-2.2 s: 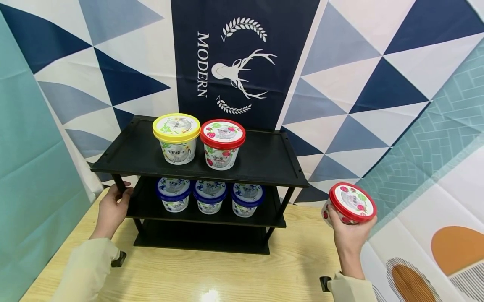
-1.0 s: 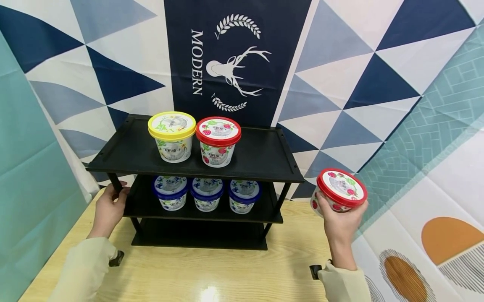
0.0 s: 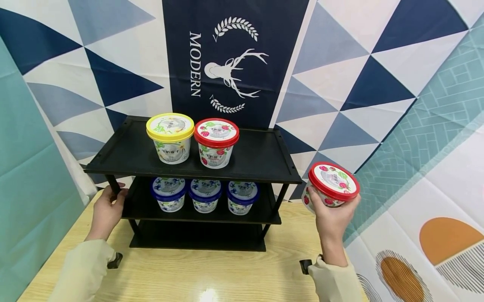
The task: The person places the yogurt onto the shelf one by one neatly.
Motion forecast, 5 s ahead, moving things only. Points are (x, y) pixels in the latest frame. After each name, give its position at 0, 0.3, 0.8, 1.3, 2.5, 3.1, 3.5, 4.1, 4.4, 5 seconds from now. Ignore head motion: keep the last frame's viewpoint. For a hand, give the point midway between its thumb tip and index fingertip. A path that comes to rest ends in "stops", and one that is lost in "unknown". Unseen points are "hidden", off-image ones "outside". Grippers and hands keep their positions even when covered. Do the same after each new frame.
yogurt cup with red lid: (330, 188) (328, 185) (328, 181) (329, 177) (320, 167) (314, 163) (309, 160) (306, 157) (302, 157) (297, 153)
right hand: (338, 184) (337, 181) (337, 177) (338, 173) (328, 162) (324, 158) (320, 155) (315, 151) (313, 150) (305, 147)

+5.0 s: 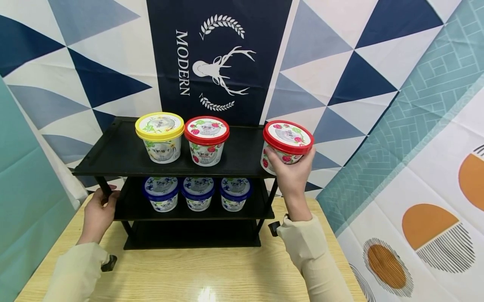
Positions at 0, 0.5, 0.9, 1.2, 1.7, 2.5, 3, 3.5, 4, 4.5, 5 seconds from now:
yogurt cup with red lid: (286, 148) (281, 145) (277, 144) (273, 144) (268, 145) (264, 144) (261, 142) (258, 141) (256, 142) stops
right hand: (294, 142) (288, 139) (284, 139) (280, 138) (276, 139) (271, 137) (269, 136) (266, 135) (265, 136) (263, 137) (261, 137)

